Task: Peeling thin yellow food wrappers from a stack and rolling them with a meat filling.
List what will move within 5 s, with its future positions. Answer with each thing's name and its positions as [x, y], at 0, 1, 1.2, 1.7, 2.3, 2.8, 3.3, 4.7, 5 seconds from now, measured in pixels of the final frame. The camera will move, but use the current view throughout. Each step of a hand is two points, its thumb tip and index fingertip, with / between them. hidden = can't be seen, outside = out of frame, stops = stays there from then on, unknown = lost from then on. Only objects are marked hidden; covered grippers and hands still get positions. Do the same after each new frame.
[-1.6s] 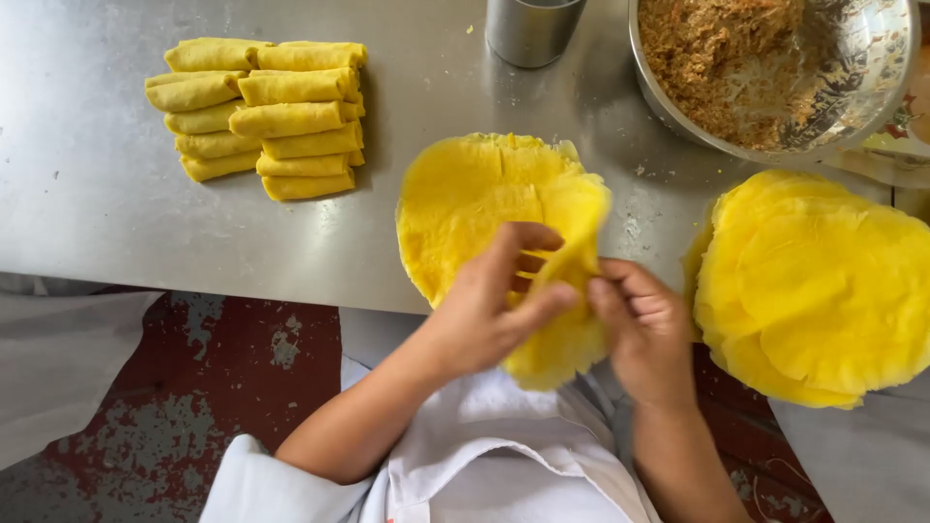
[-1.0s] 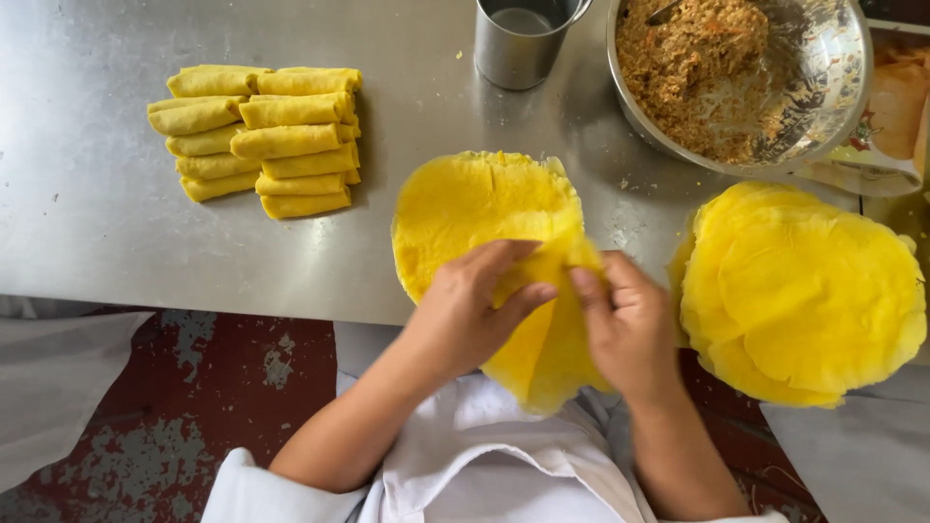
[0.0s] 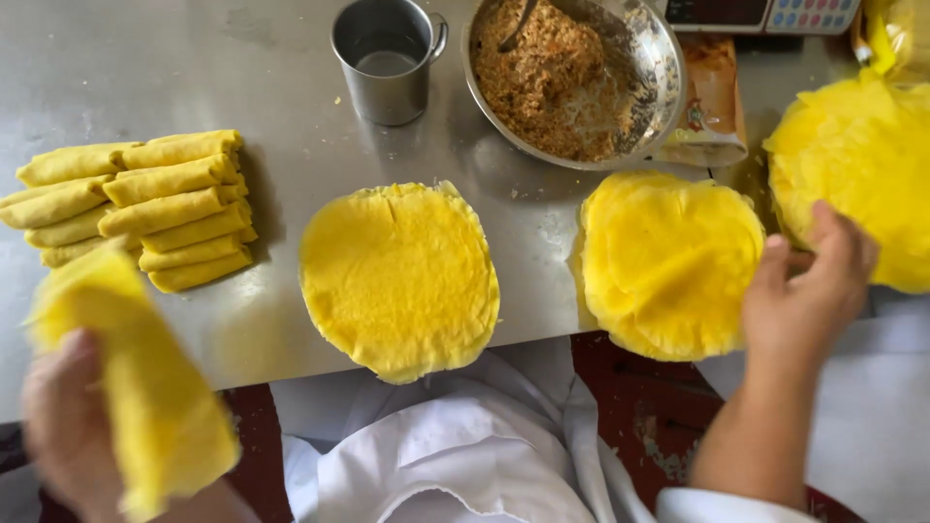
thin yellow wrapper: [138, 378] [399, 278] [402, 280] [402, 290] [428, 314] [432, 325] [440, 312] [663, 265] [663, 265]
left hand: [73, 346]/[80, 356] [475, 331]/[467, 308] [478, 341]/[466, 305] [437, 318]/[437, 304] [398, 290]/[395, 281] [432, 311]/[430, 280] [447, 283]/[444, 270] [423, 337]/[454, 307] [478, 355]/[461, 329]
right hand: [786, 239]/[821, 208] [470, 320]/[472, 316] [466, 318]/[470, 318] [470, 316]/[465, 319] [489, 284]/[474, 281] [452, 300]/[438, 290] [476, 263]/[459, 285] [766, 262]/[778, 239] [468, 313]/[472, 306]

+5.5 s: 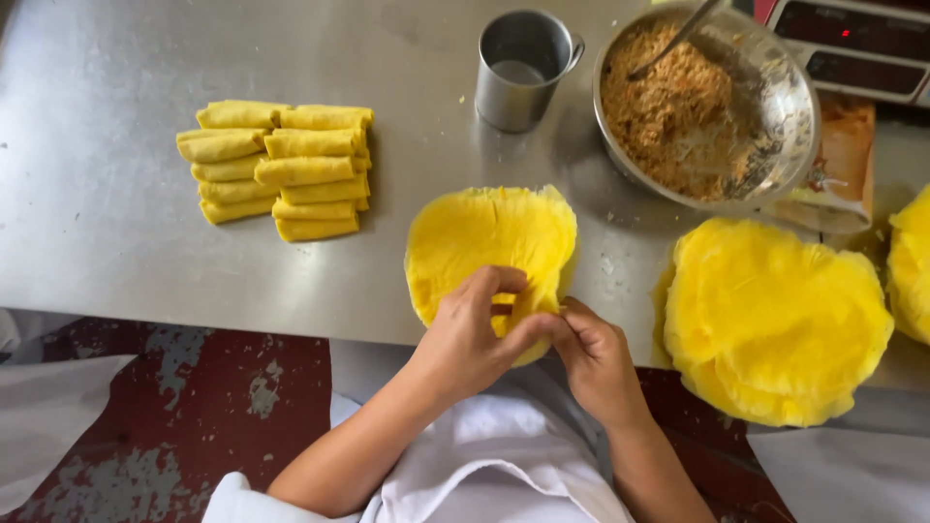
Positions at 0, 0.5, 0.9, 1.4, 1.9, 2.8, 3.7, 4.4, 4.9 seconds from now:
stack of thin yellow wrappers: [490, 264] [497, 284] [488, 314] [489, 328] [476, 312] [472, 281] [472, 281] [506, 281] [500, 291]
thin yellow wrapper: hidden hidden [555, 307] [570, 303] [610, 288] [517, 289] [755, 287] [758, 314] [758, 314]
left hand: [542, 318]/[522, 295] [516, 328]/[502, 323] [489, 278]/[488, 268] [451, 267]/[459, 281] [437, 251]/[427, 216] [532, 305]/[539, 268] [535, 392]/[551, 311] [556, 364]/[537, 364] [545, 315]/[536, 316]
right hand: [541, 313]/[531, 345] [549, 284]/[575, 248] [563, 289]/[571, 279] [590, 269]/[587, 283] [654, 279]/[655, 264] [617, 329]/[602, 300] [813, 322]/[852, 264] [605, 328]/[592, 330] [587, 326]/[589, 310]

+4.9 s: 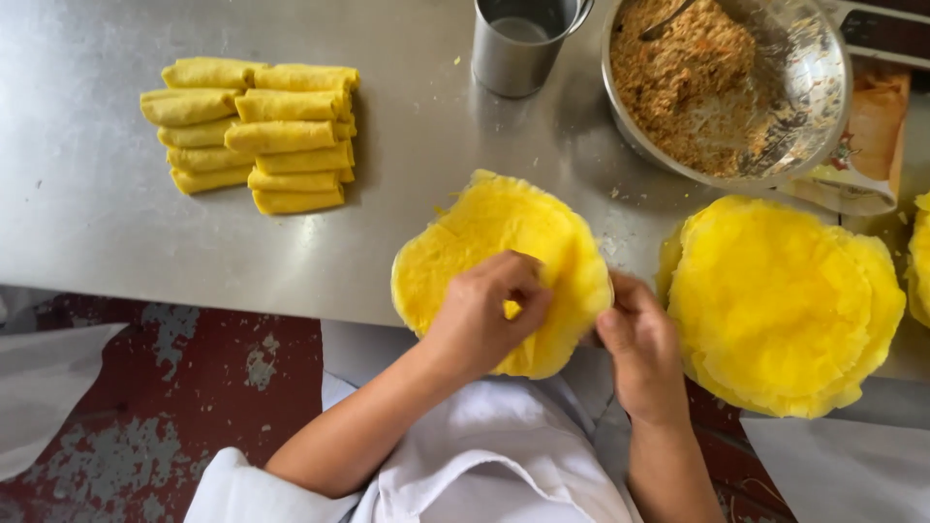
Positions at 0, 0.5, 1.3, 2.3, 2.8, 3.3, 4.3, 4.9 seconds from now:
stack of thin yellow wrappers: [497, 269] [494, 302] [227, 271] [411, 242] stops
thin yellow wrapper: hidden hidden [620, 288] [512, 254] [519, 261] [525, 271] [526, 272] [532, 291]
left hand: [544, 295]/[535, 295] [511, 275]/[511, 266] [169, 237]/[167, 233] [545, 310]/[546, 277] [556, 324]/[553, 301] [596, 352]/[595, 335] [561, 334]/[570, 321] [520, 300]/[532, 282]
right hand: [589, 308]/[592, 291] [588, 301]/[580, 299] [670, 266]/[675, 256] [597, 333]/[582, 305] [579, 328]/[575, 329] [593, 296]/[585, 295] [582, 336]/[581, 330] [584, 300]/[593, 275]

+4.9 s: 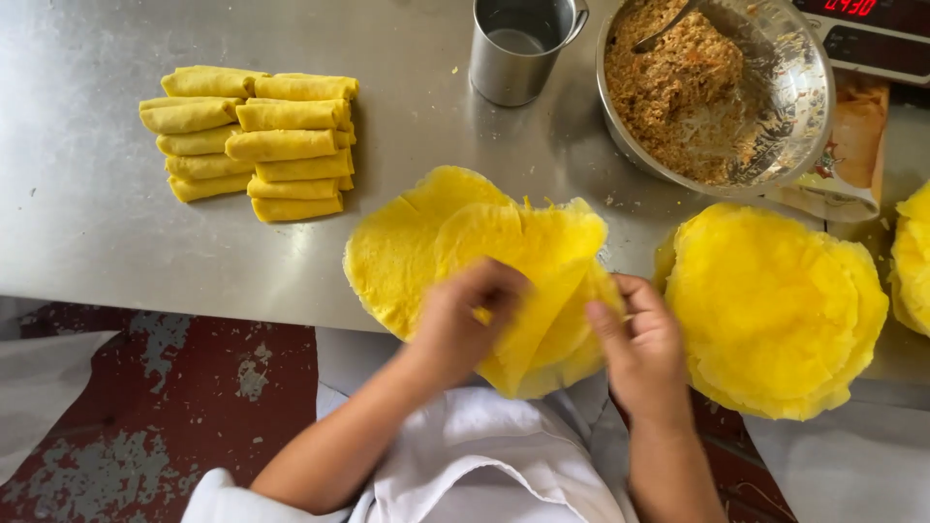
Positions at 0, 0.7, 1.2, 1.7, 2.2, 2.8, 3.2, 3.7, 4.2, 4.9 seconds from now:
thin yellow wrapper: [530, 298] [522, 313] [454, 277] [431, 309] [767, 308] stops
thin yellow wrapper with ragged edge: hidden hidden [551, 254] [551, 254] [551, 254] [523, 278] [528, 283] [529, 282] [537, 282] [558, 292]
left hand: [518, 307]/[530, 289] [526, 301]/[516, 270] [420, 219]/[419, 225] [427, 297]/[450, 267] [550, 349]/[572, 328] [571, 349]/[566, 323] [560, 340]/[555, 333] [567, 345]/[548, 347] [551, 325]/[544, 337] [540, 290]/[521, 289]
right hand: [581, 306]/[589, 281] [580, 285]/[562, 288] [533, 268]/[529, 231] [515, 304]/[483, 277] unknown

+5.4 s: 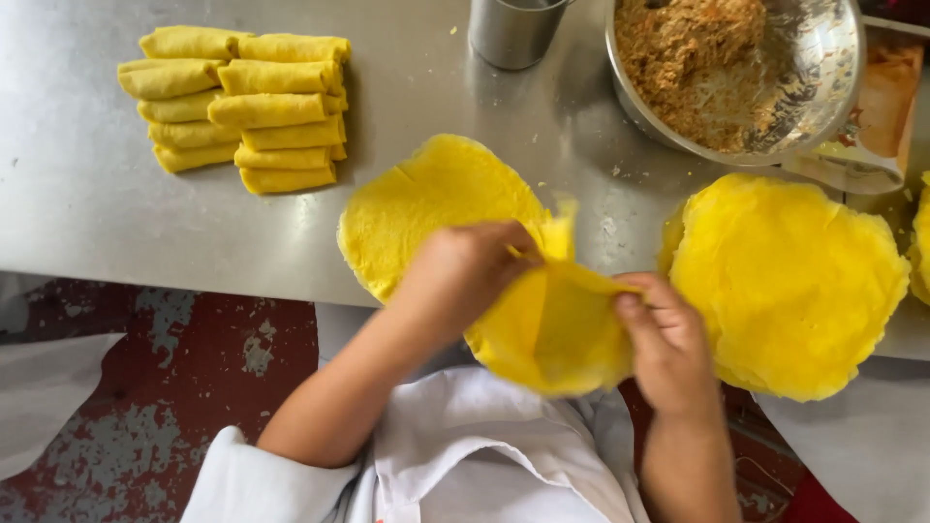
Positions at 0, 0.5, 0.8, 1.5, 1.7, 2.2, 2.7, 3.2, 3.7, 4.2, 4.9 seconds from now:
thin yellow wrapper with ragged edge: [574, 320] [585, 319] [649, 299] [657, 289] [612, 305] [594, 322] [598, 332] [646, 374] [695, 381] [745, 308] [778, 284]
thin yellow wrapper: [516, 320] [541, 283] [467, 258] [480, 258] [490, 253] [482, 236] stops
left hand: [534, 270]/[534, 253] [574, 294]/[566, 252] [383, 198]/[383, 218] [502, 188]/[534, 178] [558, 229]/[577, 206] [613, 310]/[612, 209] [597, 323]/[606, 214] [618, 370]/[681, 306] [712, 387]/[727, 389] [744, 258]/[826, 250] [483, 312]/[537, 278]
right hand: [620, 296]/[597, 288] [637, 273]/[616, 282] [746, 279]/[736, 300] [771, 267]/[776, 214] [637, 277]/[626, 257] [606, 280]/[615, 286] [594, 297]/[592, 289] [852, 249]/[817, 265] outside/[896, 301] [884, 308]/[853, 249] [904, 263]/[917, 282]

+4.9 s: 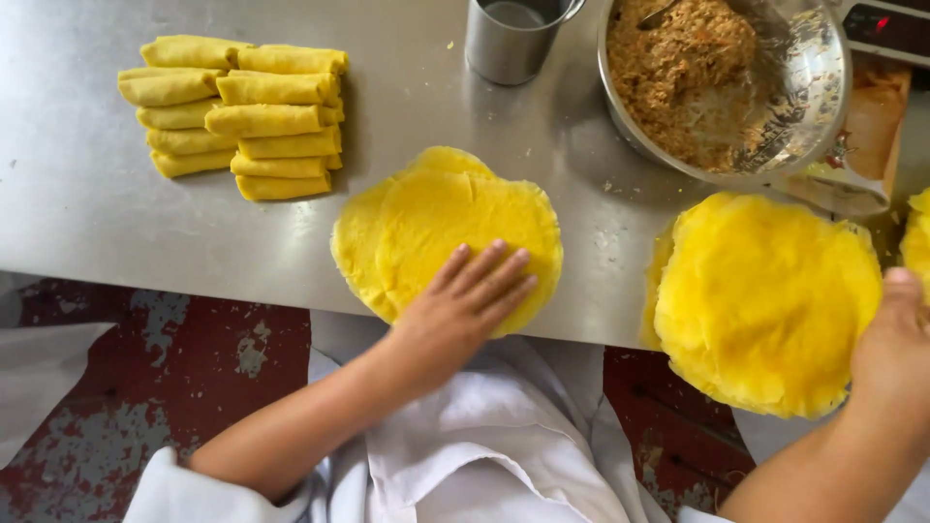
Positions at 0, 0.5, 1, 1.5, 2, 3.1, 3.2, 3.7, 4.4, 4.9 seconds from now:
thin yellow wrapper: [468, 250] [483, 253] [496, 273] [510, 281] [513, 285] [525, 320] [528, 327] [555, 325] [594, 320] [765, 291]
left hand: [473, 324]/[527, 290] [545, 348]/[535, 320] [547, 345]/[550, 349] [546, 324]/[554, 311] [532, 320]/[529, 316] [529, 309]/[529, 281] [557, 323]/[545, 284] [490, 255]/[503, 265] [570, 314]/[594, 280] [443, 286]/[482, 265]
right hand: [885, 276]/[897, 294] [598, 296]/[581, 279] [588, 311]/[582, 310] [571, 317]/[594, 309] [563, 318]/[577, 300] [579, 308]/[572, 293] [555, 311]/[546, 302] [603, 272]/[581, 261] [623, 311]/[632, 289] [838, 316]/[802, 303]

